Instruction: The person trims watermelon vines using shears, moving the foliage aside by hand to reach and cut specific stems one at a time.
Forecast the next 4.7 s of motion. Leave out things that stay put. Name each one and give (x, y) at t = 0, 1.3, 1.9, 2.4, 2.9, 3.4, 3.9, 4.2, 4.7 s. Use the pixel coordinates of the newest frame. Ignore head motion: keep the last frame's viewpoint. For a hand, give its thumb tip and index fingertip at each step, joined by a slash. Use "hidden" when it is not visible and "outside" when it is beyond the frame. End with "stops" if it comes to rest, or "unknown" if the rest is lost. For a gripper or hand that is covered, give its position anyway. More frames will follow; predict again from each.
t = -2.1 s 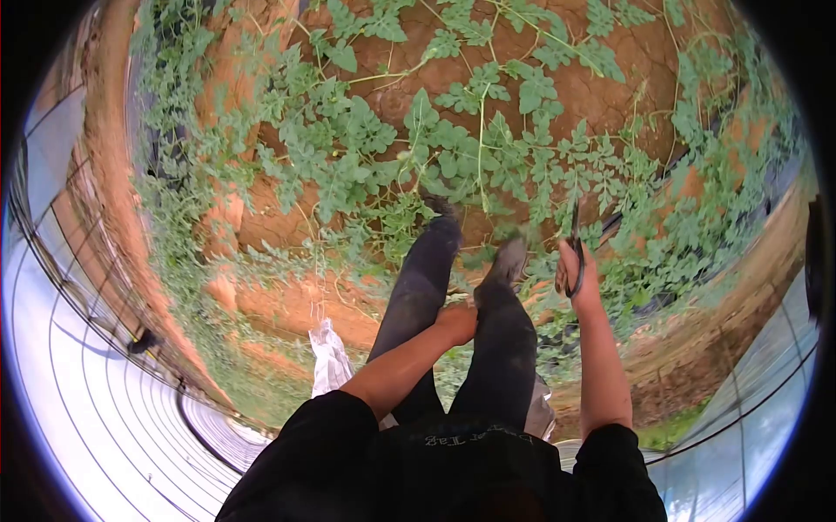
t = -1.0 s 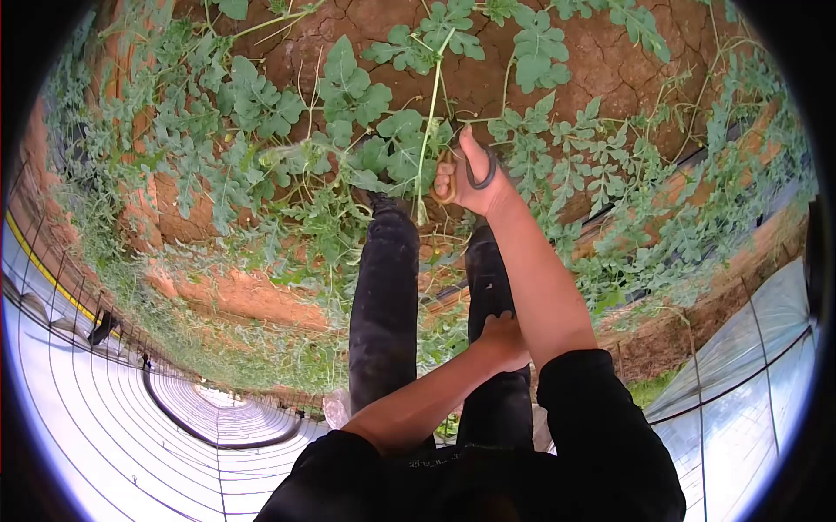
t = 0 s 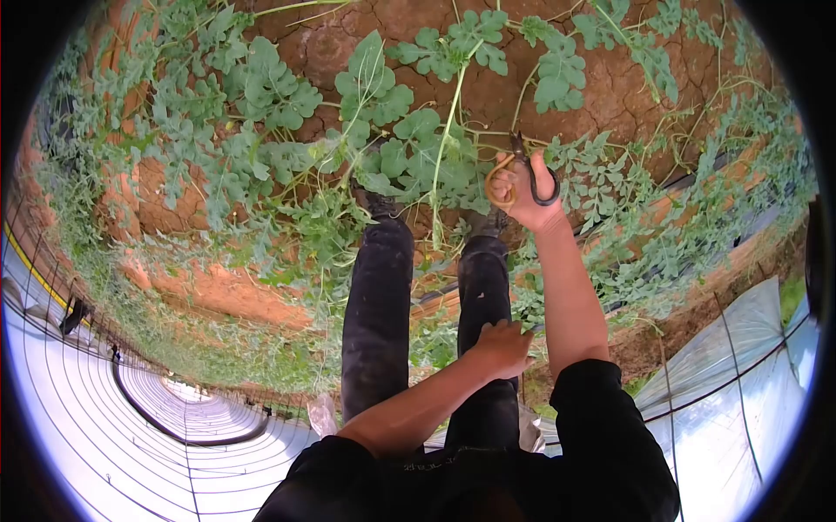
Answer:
shears with black and tan handles: (521, 170) (499, 291) (506, 281) (488, 259) (564, 169) (551, 2) outside outside (230, 53)
left hand: (528, 361)/(525, 336) (501, 259)/(502, 264) (498, 250)/(499, 254) (462, 232)/(472, 237) (478, 230)/(501, 235) (484, 234)/(513, 244) (481, 232)/(513, 244) (483, 228)/(516, 243) (521, 235)/(534, 237)
right hand: (545, 150)/(502, 156) (477, 120)/(478, 111) (480, 105)/(486, 102) (489, 273)/(486, 253) (546, 169)/(556, 173) outside/(538, 16) outside/(536, 5) outside/(512, 6) (213, 64)/(259, 26)

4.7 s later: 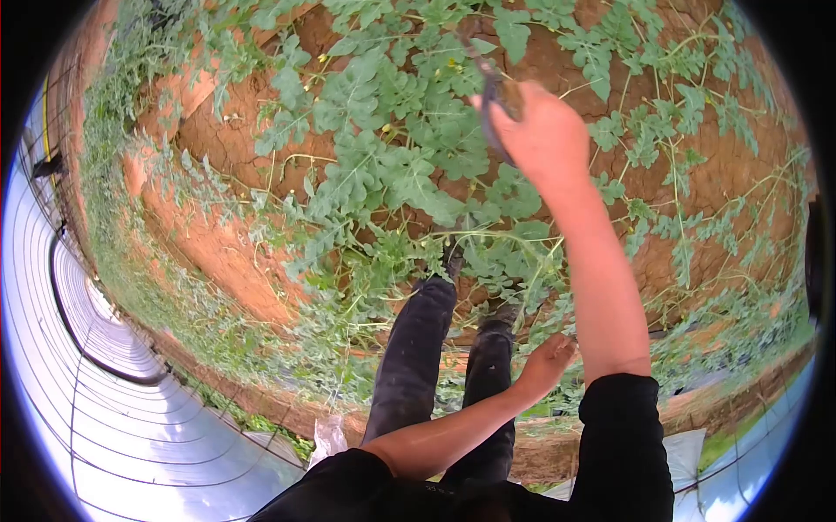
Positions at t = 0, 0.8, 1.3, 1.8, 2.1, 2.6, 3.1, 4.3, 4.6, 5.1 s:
shears with black and tan handles: (492, 99) (429, 200) (430, 205) (436, 200) (482, 142) (468, 136) (482, 129) (503, 137) (437, 144) (409, 204)
left hand: (572, 344)/(575, 347) (578, 358)/(581, 350) (579, 364)/(584, 355) (578, 377)/(584, 366) (577, 373)/(581, 362) (574, 385)/(580, 368) (574, 392)/(582, 373) (579, 394)/(584, 372) (585, 406)/(590, 382) (592, 396)/(600, 378)
right hand: (483, 98)/(523, 100) (430, 207)/(447, 193) (432, 213)/(448, 195) (432, 206)/(458, 199) (462, 140)/(484, 149) (448, 132)/(479, 136) (469, 141)/(480, 138) (488, 150)/(504, 150) (425, 148)/(441, 132) (424, 201)/(424, 194)

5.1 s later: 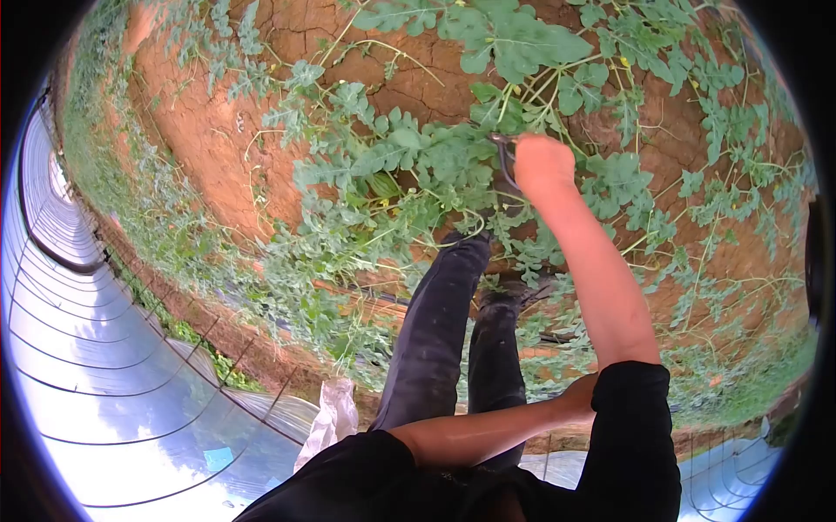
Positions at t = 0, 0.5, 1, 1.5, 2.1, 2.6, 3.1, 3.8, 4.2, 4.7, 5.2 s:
shears with black and tan handles: (506, 153) (543, 120) (533, 17) (492, 19) (441, 27) (643, 23) (682, 92) (668, 96) (643, 75) (646, 60) (653, 82)
right hand: (526, 158)/(525, 150) (529, 121)/(546, 121) outside/(536, 42) outside/(501, 12) (428, 32)/(472, 42) outside/(616, 29) (679, 67)/(658, 88) (672, 70)/(640, 92) (649, 38)/(616, 62) (645, 41)/(626, 63) (642, 61)/(645, 83)

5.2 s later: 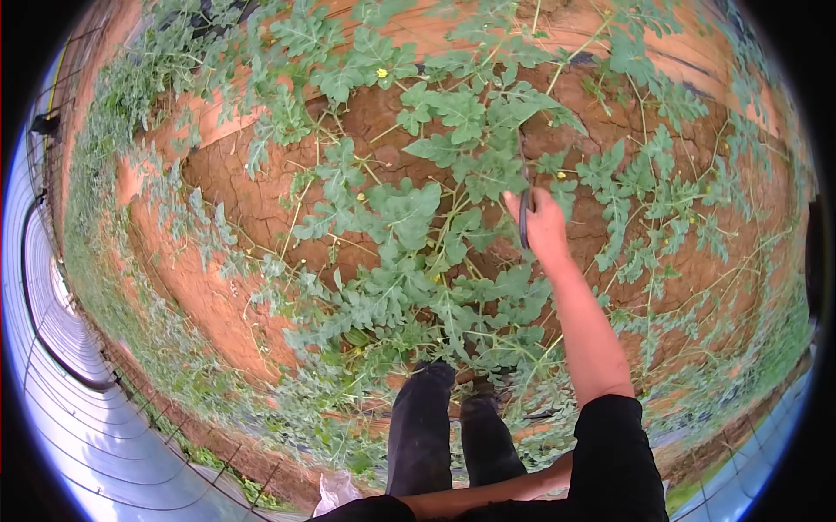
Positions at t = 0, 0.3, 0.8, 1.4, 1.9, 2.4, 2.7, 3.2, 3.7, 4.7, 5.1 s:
shears with black and tan handles: (525, 202) (478, 83) (421, 39) (431, 45) (442, 61) (428, 45) (441, 59) (436, 64) (508, 102) (626, 254) (607, 266)
right hand: (506, 194)/(522, 203) (476, 90)/(498, 73) (431, 46)/(439, 44) (428, 50)/(443, 52) (439, 65)/(466, 68) (433, 41)/(447, 39) (438, 42)/(447, 41) (424, 61)/(448, 72) (491, 91)/(512, 117) (629, 238)/(616, 256) (608, 257)/(600, 273)

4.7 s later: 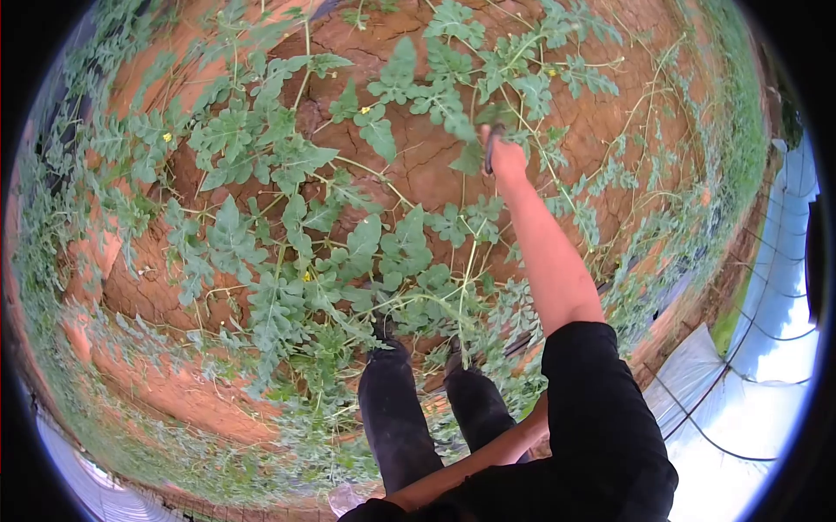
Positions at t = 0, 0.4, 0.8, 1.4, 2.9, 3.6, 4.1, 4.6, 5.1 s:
shears with black and tan handles: (491, 144) (472, 167) (524, 198) (518, 234) hidden (668, 329) (699, 302) (687, 245) (628, 228)
left hand: (582, 398)/(586, 386) (577, 409)/(580, 399) (573, 417)/(576, 408) (570, 423)/(572, 415) (474, 497)/(476, 487) (650, 388)/(639, 392) (713, 312)/(704, 312) (668, 211)/(674, 224) (614, 206)/(624, 219)
right hand: (483, 126)/(485, 152) (463, 158)/(474, 177) (518, 186)/(519, 208) (518, 223)/(518, 246) (562, 456)/(560, 457) (669, 327)/(663, 338) (702, 295)/(695, 295) (691, 220)/(678, 227) (579, 138)/(580, 147)

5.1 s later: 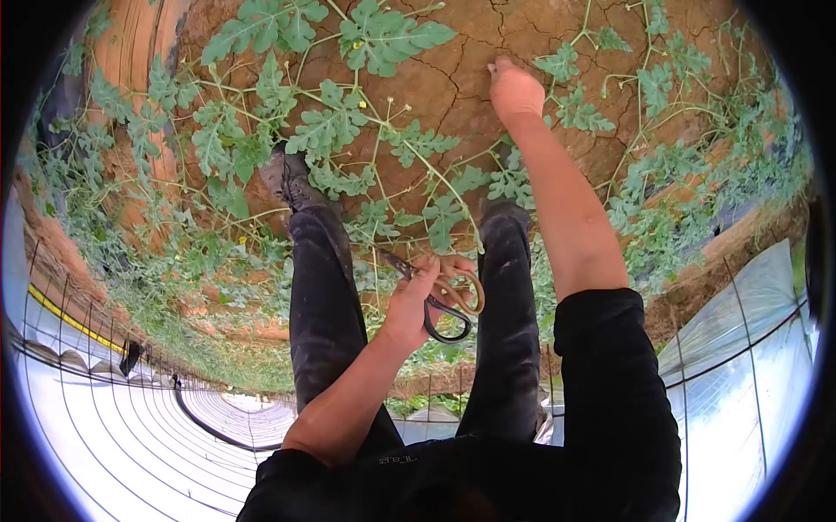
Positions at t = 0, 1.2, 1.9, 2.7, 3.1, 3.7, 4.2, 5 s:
shears with black and tan handles: (439, 292) (448, 281) (457, 274) (461, 274) (464, 269) (466, 267) (466, 231) (442, 185)
left hand: (430, 258)/(447, 273) (440, 248)/(455, 259) (453, 245)/(464, 252) (456, 241)/(467, 253) (459, 241)/(469, 251) (462, 235)/(470, 247) (455, 196)/(468, 213) (434, 141)/(446, 162)
right hand: (488, 67)/(501, 74) (585, 124)/(585, 134) (587, 86)/(583, 85) (573, 181)/(576, 177) (565, 191)/(569, 193) (546, 175)/(545, 183) (643, 112)/(652, 114) (619, 102)/(621, 98)

